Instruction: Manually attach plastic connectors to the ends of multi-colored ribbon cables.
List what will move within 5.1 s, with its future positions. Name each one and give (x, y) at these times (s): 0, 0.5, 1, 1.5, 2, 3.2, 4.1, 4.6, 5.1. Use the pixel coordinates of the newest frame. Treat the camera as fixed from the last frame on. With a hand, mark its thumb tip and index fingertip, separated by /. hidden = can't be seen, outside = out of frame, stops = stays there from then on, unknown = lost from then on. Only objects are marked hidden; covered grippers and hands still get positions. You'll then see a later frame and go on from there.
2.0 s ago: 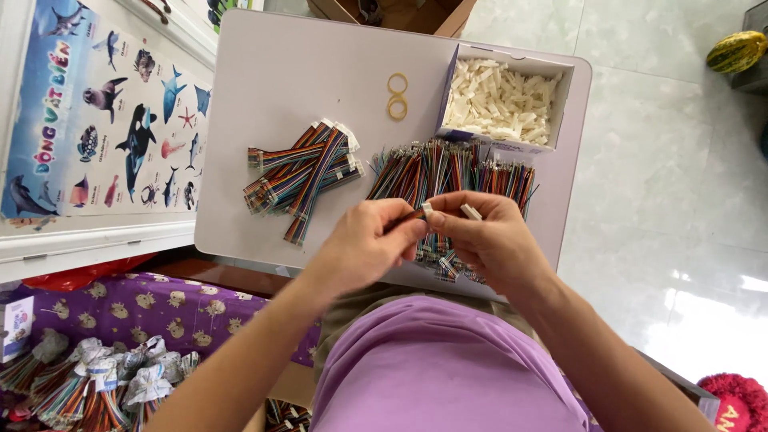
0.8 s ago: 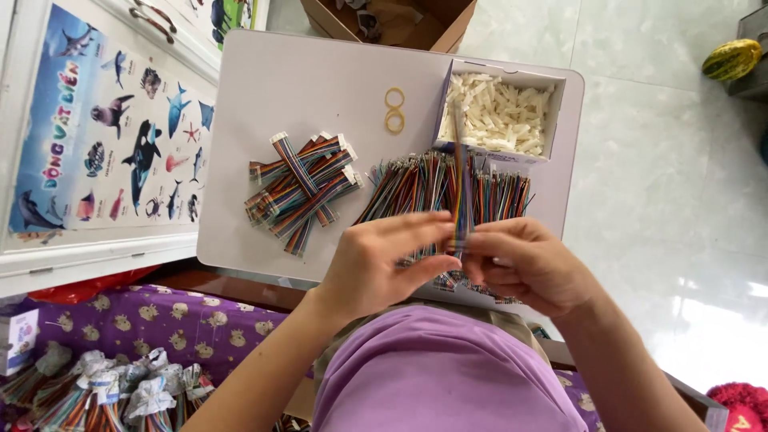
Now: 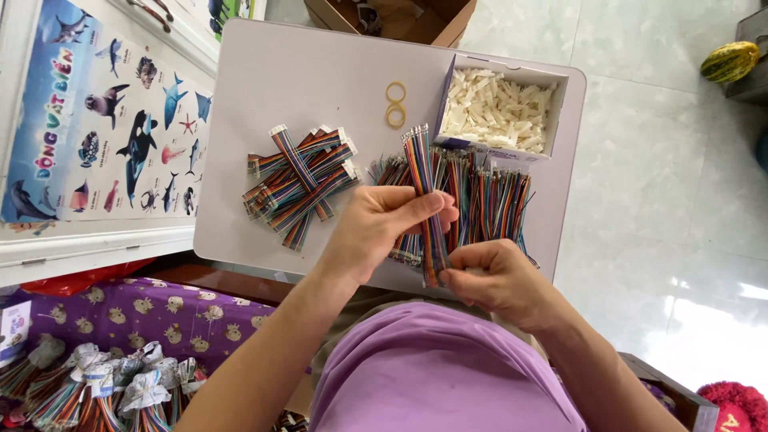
multi-colored ribbon cable: (426, 204) (427, 274) (423, 276) (419, 275) (417, 270) (394, 268) (386, 262) (380, 263) (372, 261)
handful of white plastic connectors: hidden hidden hidden hidden hidden (476, 215) (478, 252) (481, 225) (492, 242)
white plastic connector: hidden hidden hidden hidden hidden hidden (438, 219) (441, 231) (442, 237)
left hand: (429, 189)/(442, 190) (448, 221)/(460, 222) (452, 227)/(463, 229) (451, 228)/(463, 230) (449, 221)/(458, 226) (433, 230)/(444, 234) (425, 227)/(436, 230) (428, 233)/(436, 242) (426, 246)/(423, 259)
right hand: (441, 278)/(437, 292) (482, 200)/(475, 237) (482, 186)/(453, 210) (474, 185)/(447, 211) (474, 188)/(459, 205) (486, 193)/(451, 171) (450, 215)/(435, 215) (453, 236)/(438, 221) (458, 234)/(446, 227)

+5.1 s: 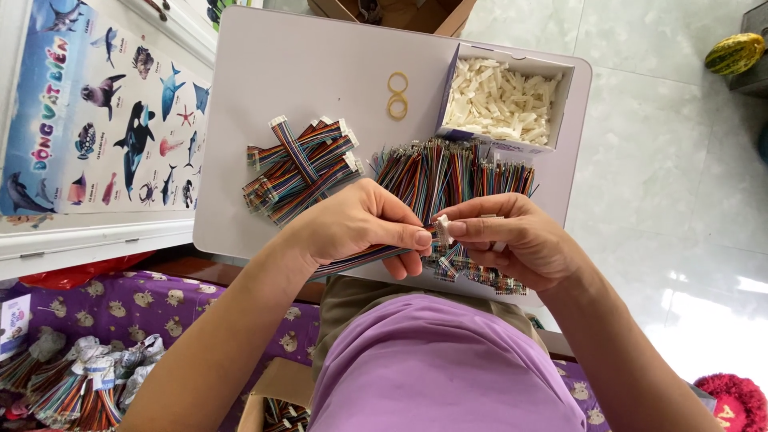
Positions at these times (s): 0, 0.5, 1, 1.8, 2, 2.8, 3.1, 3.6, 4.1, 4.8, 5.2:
multi-colored ribbon cable: (372, 253) (373, 254) (406, 220) (411, 218) (413, 218) (402, 216) hidden hidden hidden hidden hidden
multi-colored ribbon cable: hidden hidden hidden hidden hidden hidden hidden (422, 202) (421, 190) (418, 255) (412, 255)
handful of white plastic connectors: (493, 234) (488, 218) (482, 217) (472, 214) (482, 216) (464, 210) (516, 204) (461, 254) hidden hidden hidden
white plastic connector: (443, 229) (440, 227) (437, 218) (430, 219) (436, 220) (419, 216) hidden hidden hidden hidden hidden
left hand: (427, 238)/(424, 251) (429, 238)/(425, 248) (430, 230)/(431, 240) (420, 226)/(419, 237) (424, 235)/(420, 245) (401, 212)/(402, 222) (358, 187)/(349, 152) (406, 246)/(414, 229) (437, 241)/(449, 231) (447, 212)/(456, 215) (445, 213)/(452, 217)
right hand: (459, 226)/(447, 220) (454, 225)/(445, 219) (444, 223)/(439, 221) (434, 226)/(430, 220) (439, 231)/(435, 223) (434, 214)/(426, 212) (516, 158)/(487, 180) (443, 221)/(429, 250) (441, 246)/(438, 257) (481, 174)/(445, 195) (465, 179)/(440, 193)

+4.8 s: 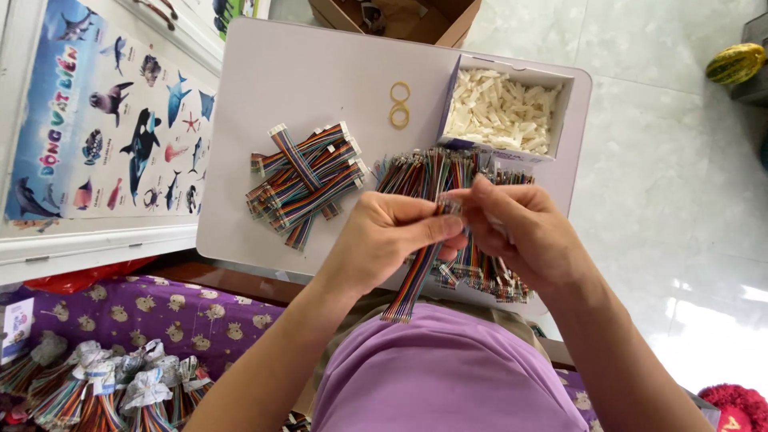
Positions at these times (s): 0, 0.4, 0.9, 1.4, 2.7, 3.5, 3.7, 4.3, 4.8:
multi-colored ribbon cable: (421, 263) (416, 263) (400, 258) (405, 268) (413, 271) (351, 225) (359, 235) (360, 251) (378, 260)
white plastic connector: hidden hidden hidden hidden hidden (398, 222) (401, 222) (410, 223) (419, 223)
left hand: (451, 221)/(459, 224) (448, 222)/(455, 225) (437, 211)/(450, 216) (440, 243)/(451, 244) (447, 247)/(461, 244) (373, 185)/(385, 188) (386, 200)/(397, 203) (390, 219)/(399, 224) (409, 239)/(418, 239)
right hand: (484, 183)/(448, 204) (469, 189)/(444, 202) (481, 184)/(445, 190) (475, 216)/(455, 204) (464, 232)/(441, 215) (430, 208)/(420, 207) (401, 222)/(402, 220) (421, 208)/(420, 204) (422, 207)/(405, 222)

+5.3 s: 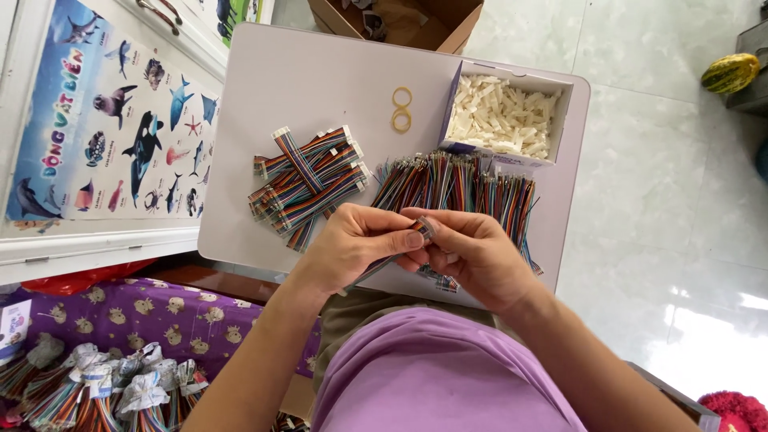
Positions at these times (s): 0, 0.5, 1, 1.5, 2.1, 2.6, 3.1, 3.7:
multi-colored ribbon cable: (382, 260) (369, 266) (367, 261) (365, 259) (370, 261) (370, 259) (378, 259) (406, 227)
handful of white plastic connectors: hidden (464, 258) (467, 257) hidden hidden hidden hidden (477, 231)
left hand: (412, 233)/(424, 231) (416, 248)/(420, 255) (417, 246)/(417, 257) (419, 246)/(417, 254) (423, 247)/(422, 257) (422, 238)/(424, 245) (426, 242)/(429, 249) (429, 235)/(428, 242)
right hand: (435, 219)/(411, 212) (452, 236)/(432, 224) (451, 236)/(431, 223) (449, 234)/(435, 224) (453, 235)/(440, 224) (450, 234)/(439, 223) (453, 232)/(440, 221) (435, 229)/(430, 223)

